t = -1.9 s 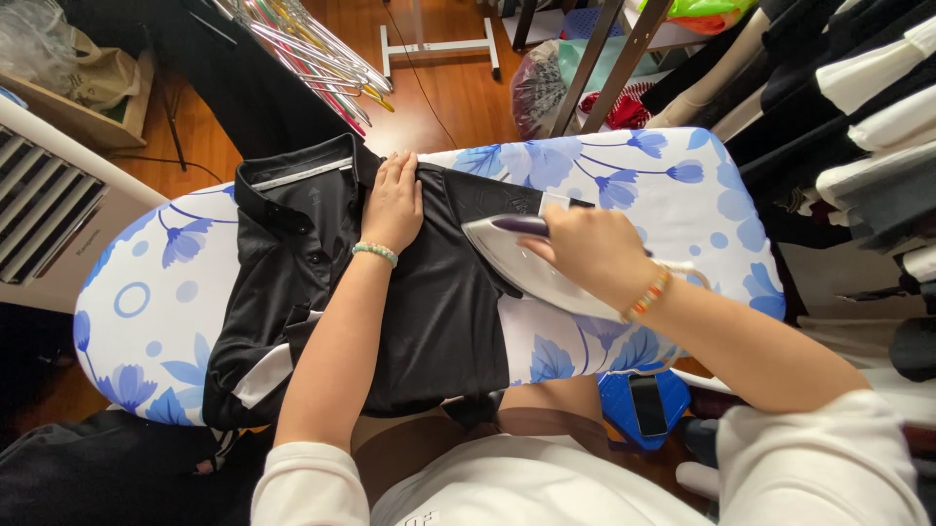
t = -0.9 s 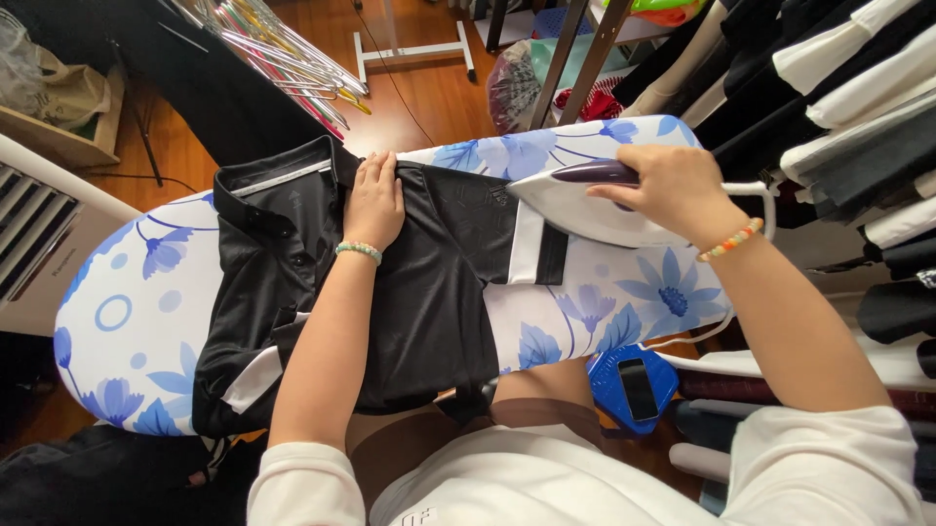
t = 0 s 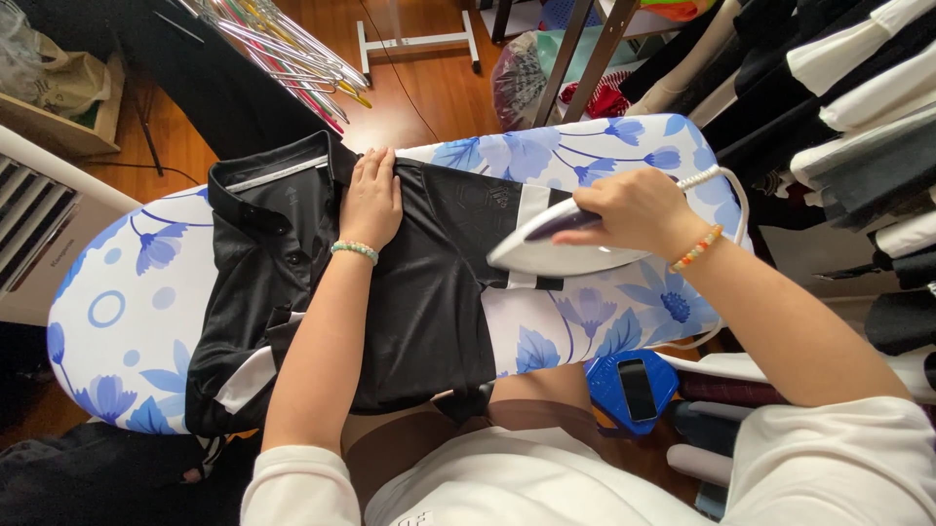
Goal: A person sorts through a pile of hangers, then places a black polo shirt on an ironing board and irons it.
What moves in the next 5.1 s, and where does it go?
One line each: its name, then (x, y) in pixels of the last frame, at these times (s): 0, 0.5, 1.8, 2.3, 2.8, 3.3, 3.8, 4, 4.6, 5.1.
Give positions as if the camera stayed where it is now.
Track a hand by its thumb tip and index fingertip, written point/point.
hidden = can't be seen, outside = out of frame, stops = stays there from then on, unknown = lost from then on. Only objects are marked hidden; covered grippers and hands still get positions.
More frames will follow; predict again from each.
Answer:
white and purple steam iron: (573, 237) (602, 259) (583, 181) (504, 189) (572, 164) (722, 110) (705, 131) (711, 133) (718, 140) (705, 119)
left hand: (397, 178)/(393, 152) (397, 178)/(393, 151) (394, 178)/(389, 152) (393, 178)/(389, 152) (388, 185)/(391, 152) (499, 264)/(519, 224) (511, 266)/(532, 224) (547, 270)/(570, 229) (535, 396)/(572, 360) (386, 363)/(378, 326)
right hand: (561, 241)/(596, 213) (589, 271)/(623, 238) (558, 169)/(603, 155) (474, 172)/(517, 158) (544, 127)/(590, 130) (798, 101)/(764, 144) (762, 145)/(732, 162) (765, 152)/(733, 164) (749, 167)/(751, 168) (715, 155)/(727, 141)

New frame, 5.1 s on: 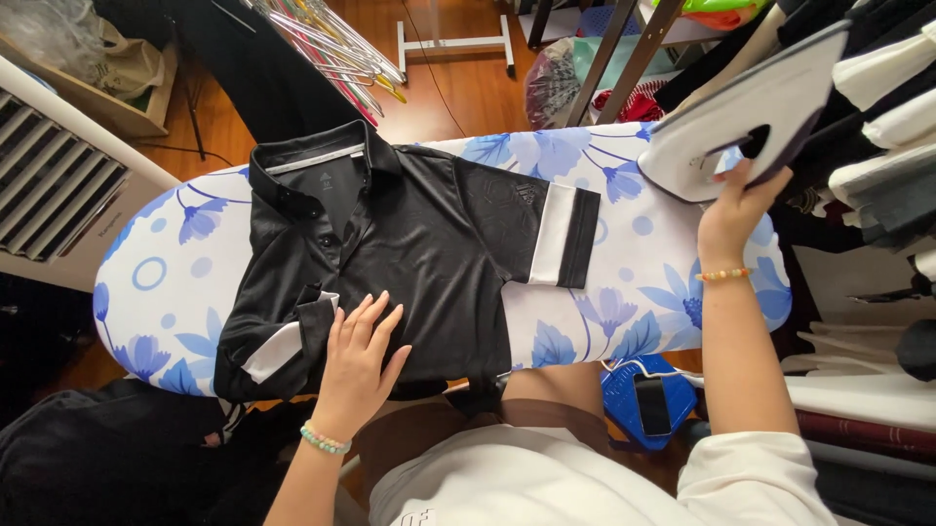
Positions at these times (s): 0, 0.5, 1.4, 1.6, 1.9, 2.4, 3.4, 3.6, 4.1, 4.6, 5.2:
white and purple steam iron: (743, 126) (718, 140) stops
black polo shirt: (388, 275) (383, 276) (428, 281) (468, 282) (513, 290) (499, 297) (488, 294) stops
left hand: (407, 347)/(401, 311) (315, 345)/(300, 302) (265, 294)/(258, 294) (312, 277)/(306, 279) (360, 254)/(354, 234) (275, 249)/(270, 239) (234, 273)/(227, 277) (237, 274)/(231, 277) (233, 273)/(225, 277) (264, 291)/(254, 262) (281, 310)/(258, 277)
right hand: (752, 162)/(765, 149) (712, 202)/(763, 196) (598, 297)/(579, 268) (651, 322)/(631, 291) (717, 346)/(698, 316) (450, 291)/(422, 267) (291, 303)/(278, 296) (282, 372)/(252, 347) (278, 390)/(262, 377) (300, 314)/(265, 278) (308, 238)/(323, 224)

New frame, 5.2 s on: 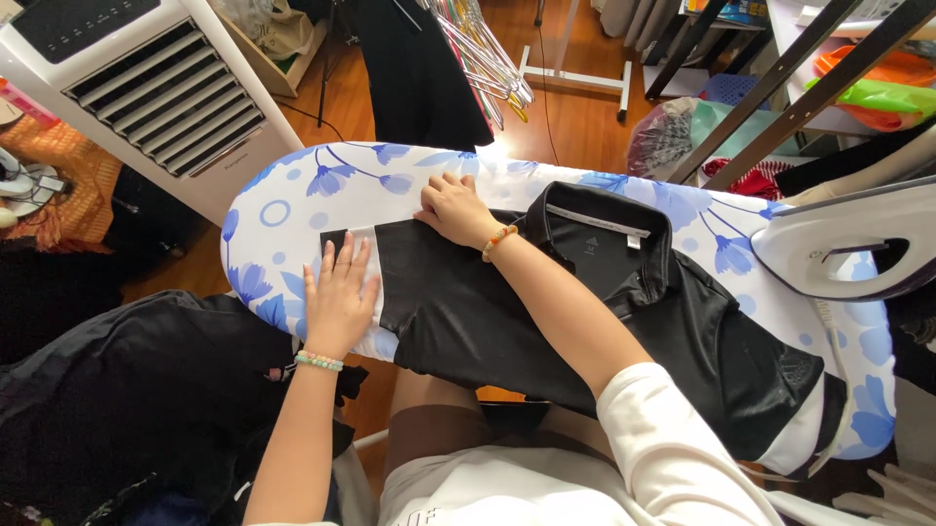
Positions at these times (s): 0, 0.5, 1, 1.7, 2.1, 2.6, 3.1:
white and purple steam iron: (856, 245) (856, 245) (856, 245) (760, 121) (432, 252) (419, 242) (416, 202)
left hand: (379, 276)/(368, 241) (348, 269)/(345, 238) (347, 272)/(343, 240) (345, 271)/(341, 238) (335, 274)/(323, 243) (330, 279)/(311, 247) (322, 288)/(355, 257)
right hand: (415, 219)/(432, 211) (481, 252)/(482, 212) (871, 294)/outside (758, 134)/(796, 121) (410, 267)/(426, 224) (384, 257)/(393, 221) (376, 204)/(398, 171)

